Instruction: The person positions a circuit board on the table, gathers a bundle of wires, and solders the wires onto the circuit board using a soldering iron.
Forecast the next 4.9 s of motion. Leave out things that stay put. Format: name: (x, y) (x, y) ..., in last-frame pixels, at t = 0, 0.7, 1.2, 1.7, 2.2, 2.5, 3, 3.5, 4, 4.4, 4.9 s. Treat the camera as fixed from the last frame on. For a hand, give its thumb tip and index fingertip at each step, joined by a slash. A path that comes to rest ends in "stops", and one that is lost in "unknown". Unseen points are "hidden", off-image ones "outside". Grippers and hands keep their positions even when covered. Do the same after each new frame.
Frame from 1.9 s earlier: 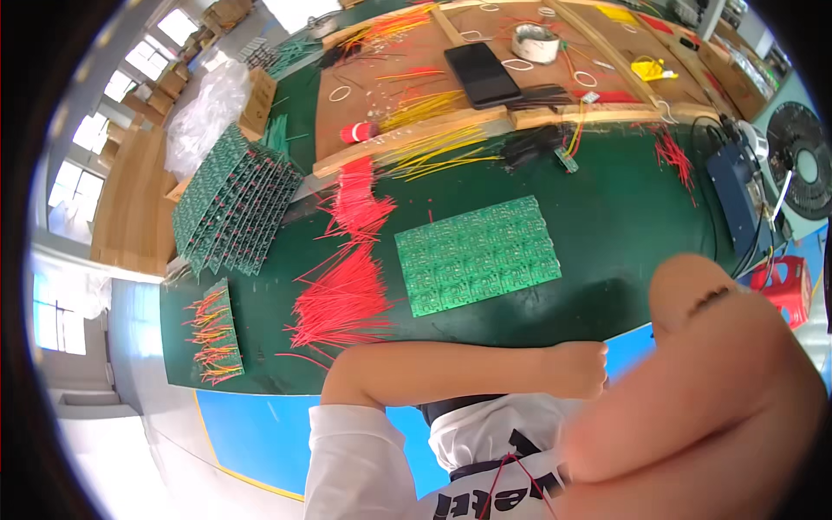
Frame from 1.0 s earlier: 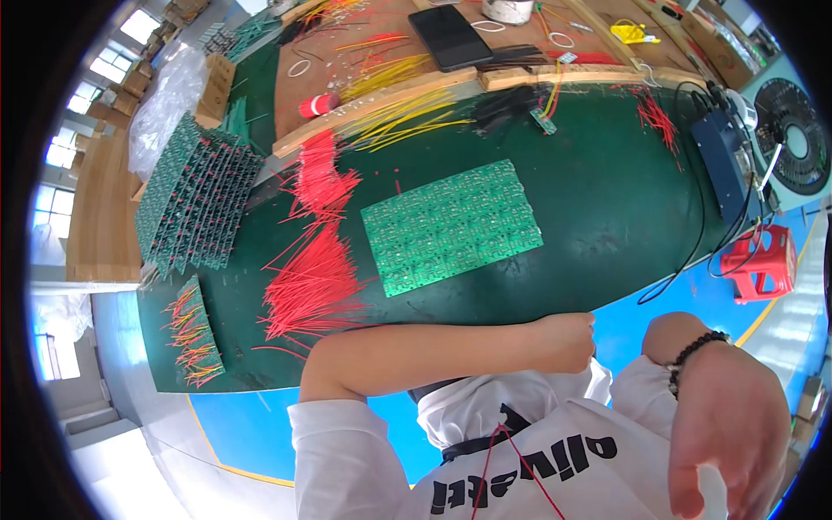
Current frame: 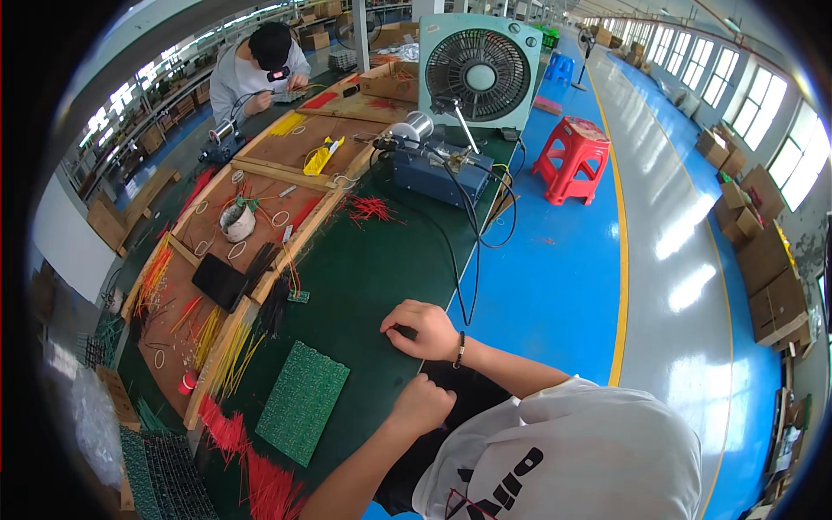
green circuit board panel: (302, 402) (302, 402) (302, 402) (302, 402) (307, 398) (317, 391) (319, 395) stops
left hand: (444, 402)/(437, 405) (441, 406)/(437, 403) (386, 413)/(382, 397) (321, 435)/(273, 386) (324, 437)/(274, 394) (310, 431)/(279, 406) (316, 436)/(294, 408) (318, 438)/(294, 408) (322, 443)/(293, 412) (317, 438)/(292, 406) (302, 435)/(282, 410)
right hand: (394, 332)/(390, 329) (394, 330)/(391, 327) (393, 339)/(390, 336) (352, 384)/(295, 360) (341, 365)/(279, 335) (329, 353)/(281, 326) (335, 351)/(295, 351) (334, 349)/(316, 356) (330, 357)/(318, 359) stops

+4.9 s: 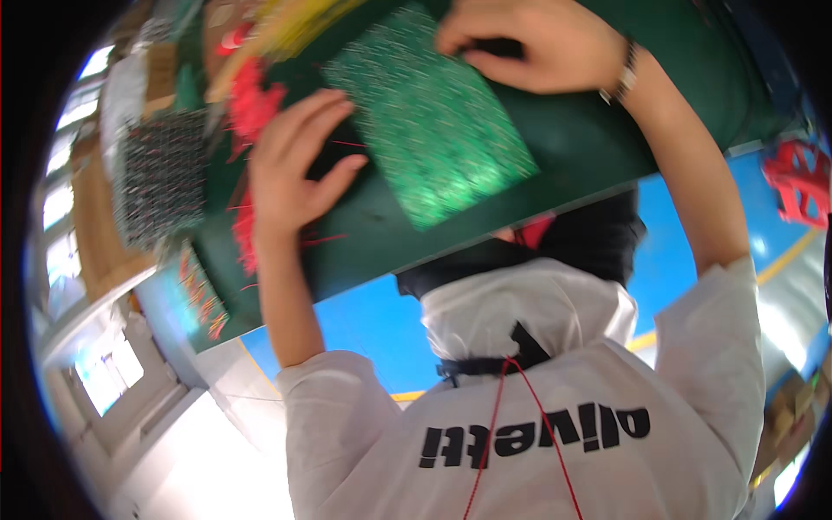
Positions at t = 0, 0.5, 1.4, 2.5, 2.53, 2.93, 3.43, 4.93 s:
bundle of red wires: (244, 234) (244, 234) (264, 212) (273, 212) (274, 210) (270, 199) (261, 204) (172, 262)
left hand: (359, 151)/(349, 103) (227, 180)/(224, 167) (284, 232)/(239, 176) (278, 228)/(267, 201) (272, 236)/(262, 207) (256, 223)/(253, 208) (235, 227)/(236, 209) (162, 241)/(189, 253)
right hand: (487, 60)/(467, 49) (485, 52)/(466, 45) (481, 46)/(464, 41) (485, 64)/(476, 60) (472, 68)/(465, 64) (456, 61)/(443, 58) (452, 66)/(440, 61) (483, 45)/(467, 41)

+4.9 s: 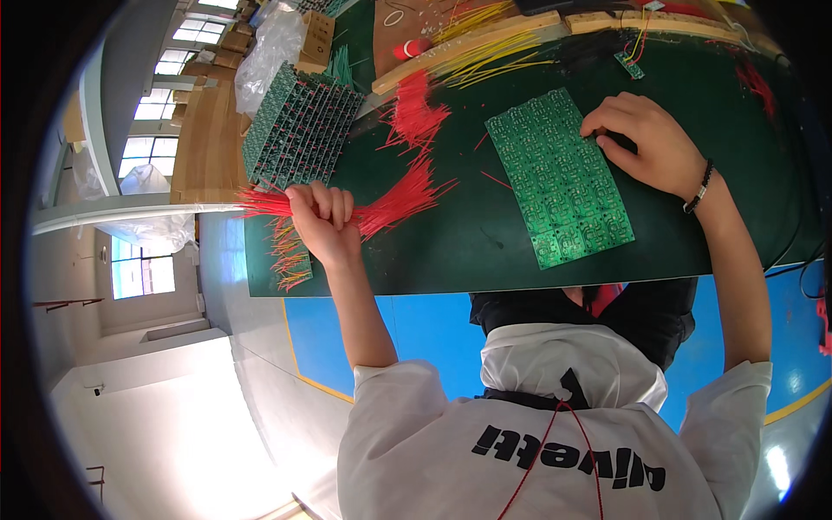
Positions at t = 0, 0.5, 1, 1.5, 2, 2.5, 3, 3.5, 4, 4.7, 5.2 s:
green circuit board panel: (559, 177) (559, 177) (559, 177) (559, 177) (559, 177) (559, 177) (559, 177) (558, 179) (556, 178) (576, 191) (603, 202)
bundle of red wires: (306, 208) (362, 226) (379, 230) (376, 250) (388, 236) (410, 184) (453, 179) (501, 209) (499, 211) (519, 222) (546, 231)
left hand: (292, 188)/(312, 210) (352, 195)/(360, 217) (392, 210)/(393, 242) (382, 220)/(380, 255) (392, 205)/(392, 230) (454, 156)/(441, 167) (493, 163)/(485, 152) (548, 234)/(554, 185) (542, 238)/(550, 188) (556, 246)/(565, 197) (585, 257)/(596, 209)
right hand: (605, 139)/(595, 132) (600, 140)/(589, 132) (608, 141)/(595, 132) (599, 149)/(580, 120) (593, 147)/(563, 103) (571, 137)/(560, 106) (692, 107)/(676, 93) unknown

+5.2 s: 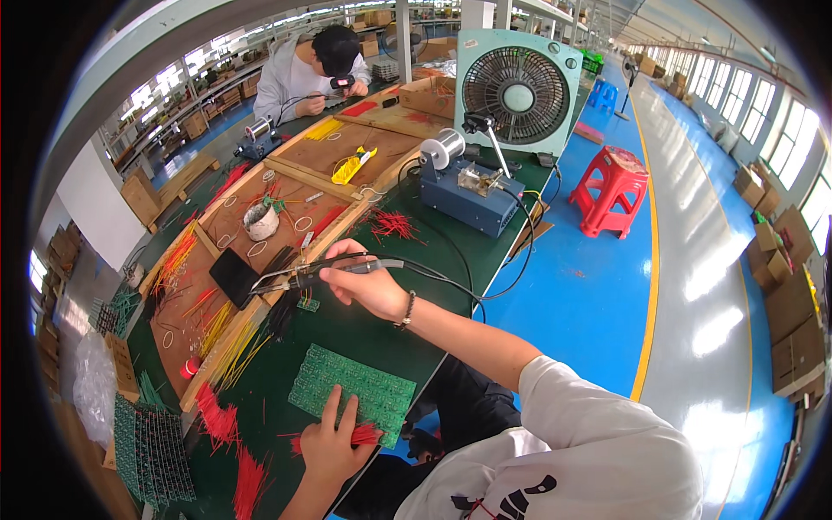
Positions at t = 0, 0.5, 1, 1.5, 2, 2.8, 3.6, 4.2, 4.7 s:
bundle of red wires: (338, 438) (247, 427) (264, 444) (277, 440) (296, 431) (303, 434) stops
soldering iron with solder feed tube: (325, 272) (282, 289) (302, 271) (290, 295) (300, 307) (298, 344) (320, 355) stops
left hand: (374, 432)/(351, 403) (256, 417)/(253, 419) (267, 423)/(263, 422) (289, 424)/(284, 414) (298, 409)/(291, 399) (300, 414)/(294, 407) stops
right hand: (325, 269)/(329, 256) (283, 275)/(275, 261) (325, 247)/(317, 236) (311, 264)/(308, 263) (329, 271)/(314, 272) (325, 302)/(317, 296) (348, 309)/(337, 300) (346, 313)/(334, 293) (347, 316)/(335, 294)

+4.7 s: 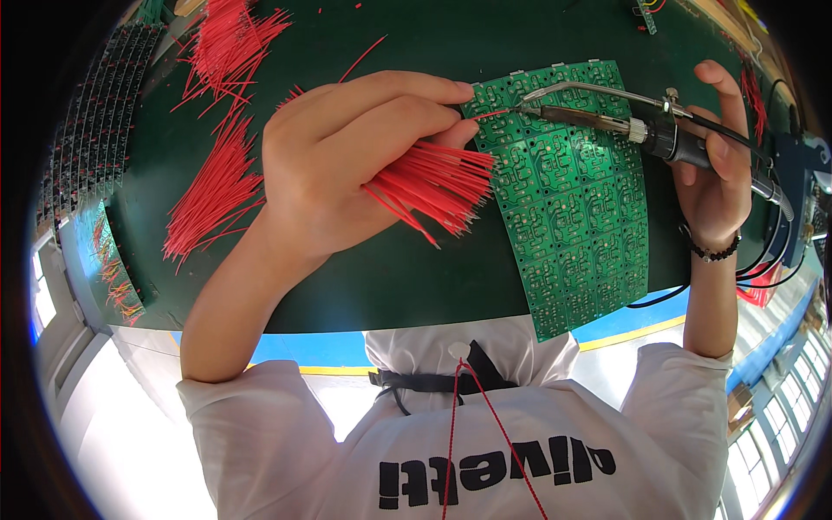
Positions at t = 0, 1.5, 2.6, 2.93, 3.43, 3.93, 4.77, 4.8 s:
green circuit board panel: (566, 195) (566, 195) (537, 224) stops
bundle of red wires: (410, 175) hidden (413, 132) (419, 134) (419, 135) (417, 133) hidden hidden
soldering iron with solder feed tube: (657, 136) (666, 117) (675, 144) (673, 164) (667, 167) stops
right hand: (719, 142)/(690, 64) (736, 141)/(705, 59) (741, 160)/(704, 69) (740, 185)/(723, 93) (728, 188)/(712, 96) stops

